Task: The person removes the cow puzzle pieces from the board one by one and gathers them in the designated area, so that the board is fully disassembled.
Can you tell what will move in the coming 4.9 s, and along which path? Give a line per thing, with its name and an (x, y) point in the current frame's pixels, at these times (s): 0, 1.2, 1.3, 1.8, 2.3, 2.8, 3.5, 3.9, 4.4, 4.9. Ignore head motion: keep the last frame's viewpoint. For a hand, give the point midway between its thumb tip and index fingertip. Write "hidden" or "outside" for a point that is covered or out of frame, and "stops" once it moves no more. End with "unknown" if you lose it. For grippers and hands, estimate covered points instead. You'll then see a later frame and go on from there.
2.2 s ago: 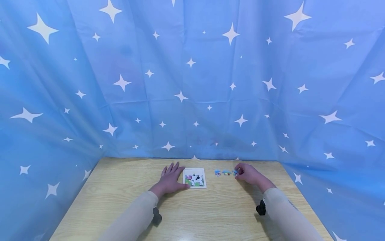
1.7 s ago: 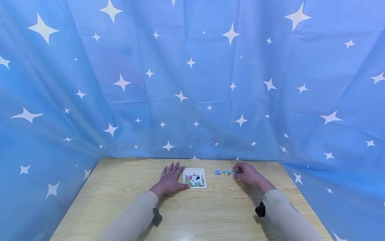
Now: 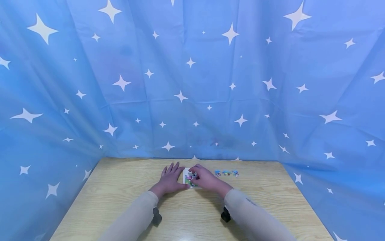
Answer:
pink cow-face puzzle piece: (188, 177) (188, 177) (188, 176) (189, 176) (191, 176) (195, 175) (205, 176) (209, 177) (214, 179) (219, 178)
right hand: (194, 177) (191, 180) (191, 180) (191, 178) (193, 178) (197, 177) (207, 177) (211, 179) (216, 180) (222, 179)

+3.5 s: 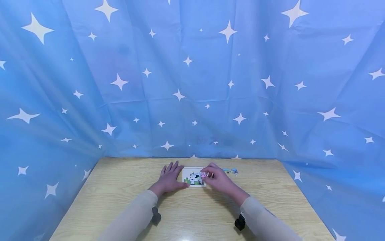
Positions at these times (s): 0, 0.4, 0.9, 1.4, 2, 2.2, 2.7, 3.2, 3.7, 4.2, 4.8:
pink cow-face puzzle piece: (205, 175) (209, 176) (213, 178) (218, 177) stops
right hand: (206, 176) (210, 177) (215, 179) (222, 178) stops

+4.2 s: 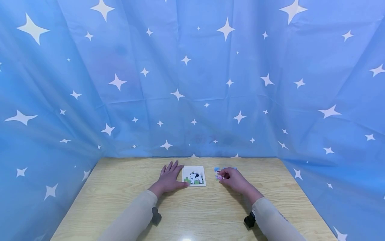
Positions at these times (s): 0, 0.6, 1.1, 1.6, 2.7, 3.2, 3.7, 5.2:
right hand: (224, 179) (224, 179) (222, 177) (208, 175) (196, 177) (196, 178) (196, 177) (197, 174)

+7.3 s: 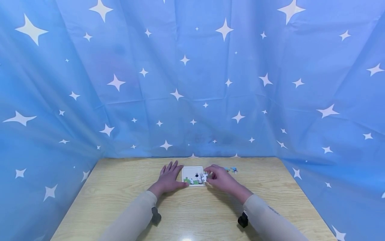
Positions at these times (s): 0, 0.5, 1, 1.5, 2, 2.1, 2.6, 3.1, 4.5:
white cow-body puzzle piece: (205, 177) (210, 177) (215, 176) (222, 176) (225, 176) (226, 177) stops
right hand: (210, 176) (214, 176) (220, 176) (227, 175) (231, 175) (231, 175) stops

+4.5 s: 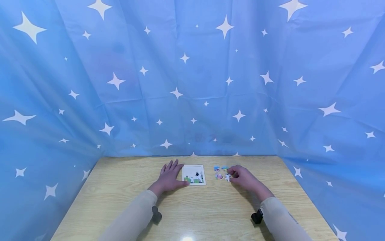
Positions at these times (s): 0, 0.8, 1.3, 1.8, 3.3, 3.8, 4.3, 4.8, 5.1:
right hand: (233, 176) (231, 176) (221, 175) (209, 173) (201, 176) (202, 177) stops

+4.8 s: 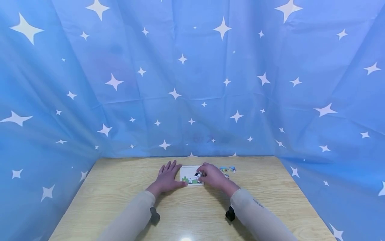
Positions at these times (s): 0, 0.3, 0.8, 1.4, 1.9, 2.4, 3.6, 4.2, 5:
black-spotted cow puzzle piece: (197, 175) (198, 174) (201, 175) (206, 176) (212, 175) (218, 175) (232, 175) (234, 176) (235, 178)
right hand: (201, 176) (203, 176) (205, 175) (210, 177) (217, 176) (223, 176) (238, 176) (241, 177) (240, 178)

